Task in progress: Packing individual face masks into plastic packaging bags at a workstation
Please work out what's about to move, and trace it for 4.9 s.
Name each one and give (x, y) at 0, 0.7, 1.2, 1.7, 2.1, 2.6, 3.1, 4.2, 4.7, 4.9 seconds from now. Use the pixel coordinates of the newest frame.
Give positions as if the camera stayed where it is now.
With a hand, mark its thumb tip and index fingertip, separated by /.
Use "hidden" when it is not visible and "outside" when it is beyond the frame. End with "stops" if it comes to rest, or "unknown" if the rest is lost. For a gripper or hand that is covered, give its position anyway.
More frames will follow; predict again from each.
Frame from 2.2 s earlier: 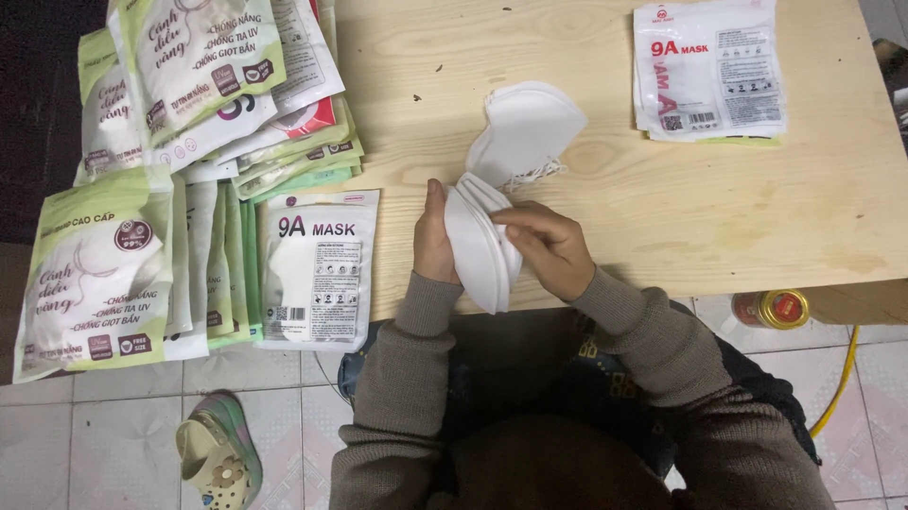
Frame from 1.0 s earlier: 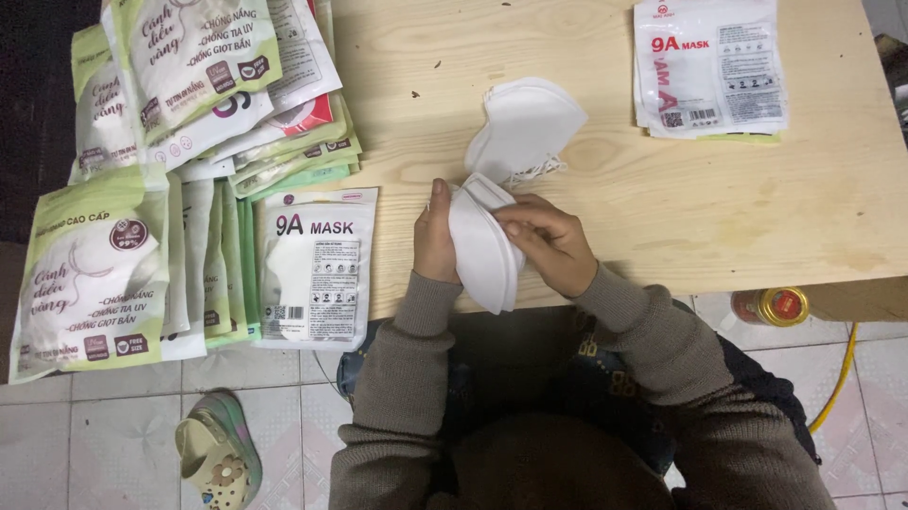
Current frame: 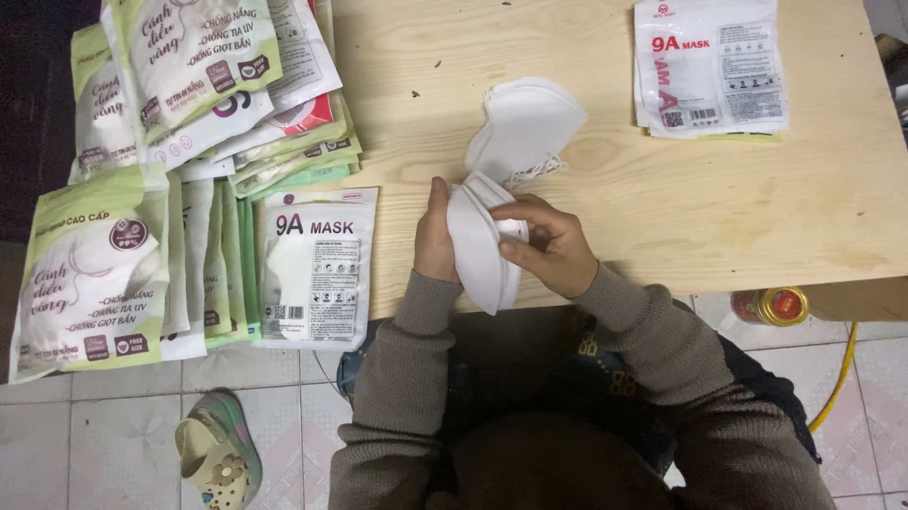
stack of white folded face masks: (482, 242) (496, 213) (535, 260) (520, 213) (475, 225) (423, 232) (315, 253) (684, 256) stops
plastic bag with red 9A MASK print: (711, 67) (711, 67) (711, 67) (711, 67) (700, 66) (736, 70) (513, 201) (504, 209) (492, 216) (485, 222)
left hand: (437, 191)/(470, 189) (462, 229)/(414, 207) (518, 257)/(492, 226) (519, 258)/(524, 230) (483, 264)/(474, 230) (438, 269)/(404, 226) (358, 286)/(317, 254) (577, 207)/(525, 159) (546, 250)/(511, 198) (604, 210)/(539, 153)
right hand: (498, 247)/(491, 214) (539, 220)/(543, 186) (565, 250)/(563, 223) (660, 164)/(647, 134) (697, 143)/(694, 119) (751, 119)/(743, 102) (443, 278)/(444, 218) (707, 259)/(705, 237) (715, 257)/(712, 235) (710, 255)/(710, 227)

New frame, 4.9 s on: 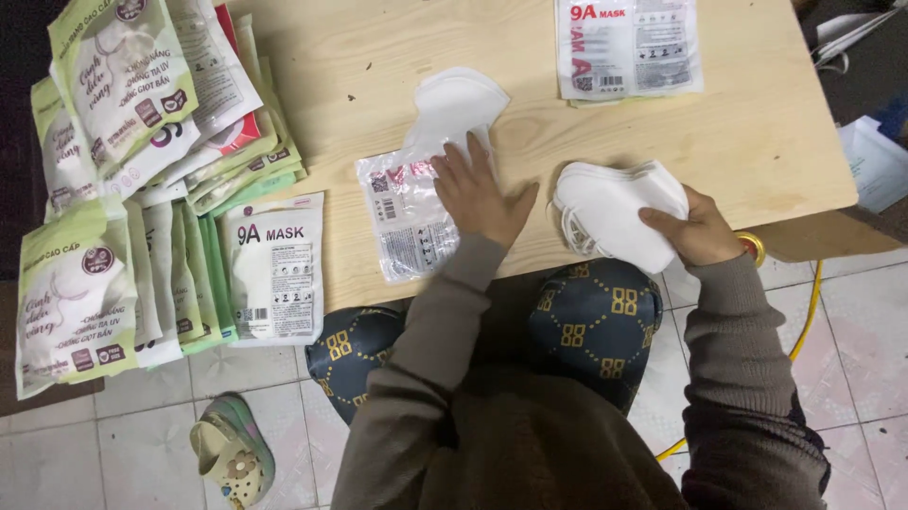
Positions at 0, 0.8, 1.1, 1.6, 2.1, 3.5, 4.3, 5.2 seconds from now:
stack of white folded face masks: (619, 213) (515, 247) (482, 242) (494, 255) (480, 239) hidden hidden hidden
plastic bag with red 9A MASK print: (428, 207) (395, 222) (394, 231) (383, 221) (397, 226) (409, 220) (297, 263) (276, 267)
left hand: (537, 182)/(469, 137) (444, 236)/(438, 218) (448, 228)/(442, 217) (437, 229)/(425, 212) (456, 226)/(442, 197) (450, 230)/(438, 197) (349, 318)/(304, 297) (367, 166)/(353, 145)
right hand: (642, 212)/(642, 185) (535, 241)/(532, 216) (501, 229)/(497, 215) (502, 232)/(483, 215) (473, 237)/(471, 211) (476, 228)/(484, 216) (294, 265)/(312, 242) (458, 110)/(469, 77)

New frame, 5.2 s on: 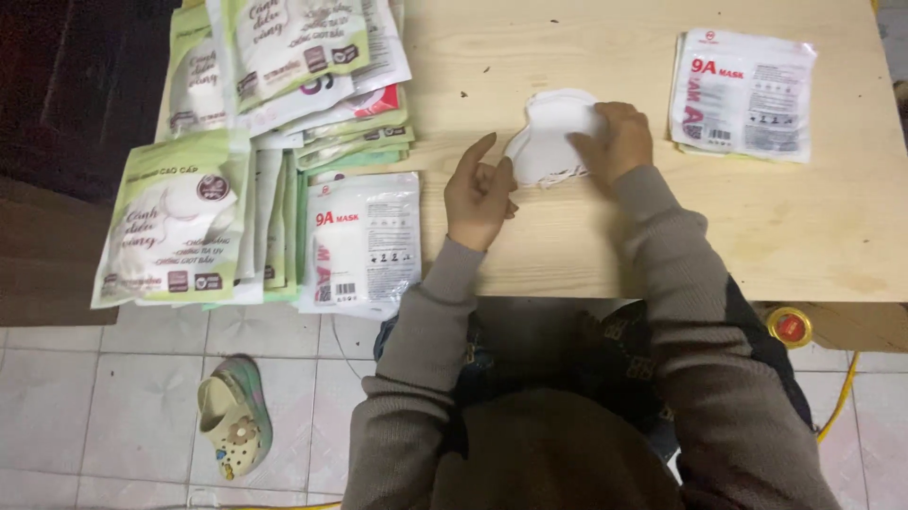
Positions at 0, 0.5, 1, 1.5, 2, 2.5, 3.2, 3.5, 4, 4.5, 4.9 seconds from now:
bunch of white face masks with ear loops: (556, 137) (554, 163) (553, 175) (516, 191) (500, 186) (516, 194) (537, 202) (536, 198) (537, 214) (471, 175) (493, 180)
white folded face mask: hidden hidden hidden (561, 143) (591, 146) (592, 174) (546, 196) hidden hidden hidden hidden
left hand: (504, 163)/(492, 140) (506, 167)/(496, 151) (512, 161)/(498, 145) (486, 172)/(500, 156) (463, 168)/(470, 157) (485, 170)/(496, 153) (488, 171)/(504, 154) (493, 177)/(501, 156) (495, 169)/(512, 156) (431, 166)/(423, 147) (462, 166)/(450, 151)
right hand: (577, 132)/(595, 104) (560, 170)/(595, 127) (587, 147)/(585, 134) (560, 167)/(584, 115) (613, 129)/(619, 120) (610, 165)/(613, 146) (563, 168)/(567, 158) (572, 157)/(577, 146) (554, 172)/(557, 167) (565, 165)/(595, 111) (583, 151)/(605, 114)

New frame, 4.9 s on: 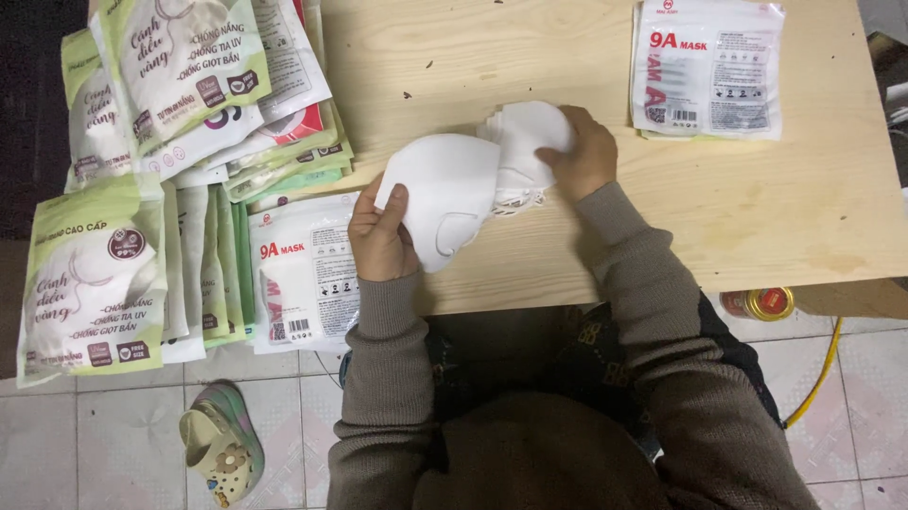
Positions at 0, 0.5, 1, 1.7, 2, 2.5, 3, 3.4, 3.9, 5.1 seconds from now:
bunch of white face masks with ear loops: (438, 195) (417, 183) (478, 210) (493, 217) (495, 216) (495, 217) (445, 191) (404, 191) (426, 184) (488, 221)
white folded face mask: (529, 139) (564, 122) (499, 199) hidden hidden hidden hidden hidden hidden hidden
white folded face mask: hidden hidden hidden hidden hidden hidden hidden (521, 150) (573, 122) (502, 215)
left hand: (400, 187)/(387, 171) (387, 192)/(375, 179) (428, 187)/(437, 170) (442, 191)/(457, 181) (452, 197)/(465, 188) (445, 191)/(453, 177) (403, 186)/(398, 164) (369, 183)/(374, 163) (391, 186)/(387, 169) (443, 190)/(446, 174)
right hand: (537, 149)/(556, 106) (605, 101)/(616, 84) (524, 167)/(528, 151) (533, 167)/(538, 155) (521, 173)/(527, 163) (531, 167)/(539, 157) (548, 136)/(557, 124) (533, 167)/(566, 108) (615, 111)/(625, 99) (529, 165)/(527, 156)

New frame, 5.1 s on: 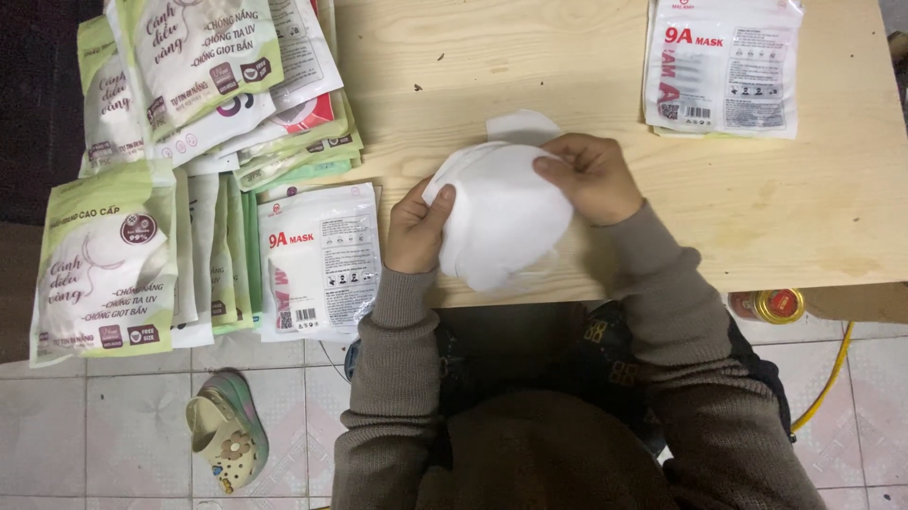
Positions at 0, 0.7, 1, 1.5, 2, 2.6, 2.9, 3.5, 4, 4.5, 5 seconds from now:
bunch of white face masks with ear loops: (494, 215) (406, 181) (415, 179) (416, 172) (495, 209) (477, 215) (493, 228) (491, 180) (502, 182) (459, 181) (416, 165)
white folded face mask: hidden (514, 151) (519, 147) (545, 144) (507, 202) hidden hidden hidden hidden hidden hidden
left hand: (449, 184)/(453, 167) (360, 176)/(371, 157) (366, 176)/(375, 158) (373, 176)/(363, 160) (445, 185)/(445, 166) (438, 184)/(407, 155) (445, 182)/(445, 168) (442, 178)/(459, 159) (458, 192)/(458, 161) (456, 190)/(447, 183) (414, 166)/(412, 153)
right hand: (536, 160)/(535, 151) (521, 165)/(549, 113) (526, 162)/(558, 99) (577, 117)/(576, 104) (545, 155)/(540, 142) (516, 199)/(496, 169) (511, 212)/(519, 179) (507, 209)/(511, 173) (517, 205)/(517, 177) (528, 180)/(528, 156) (552, 160)/(577, 113)

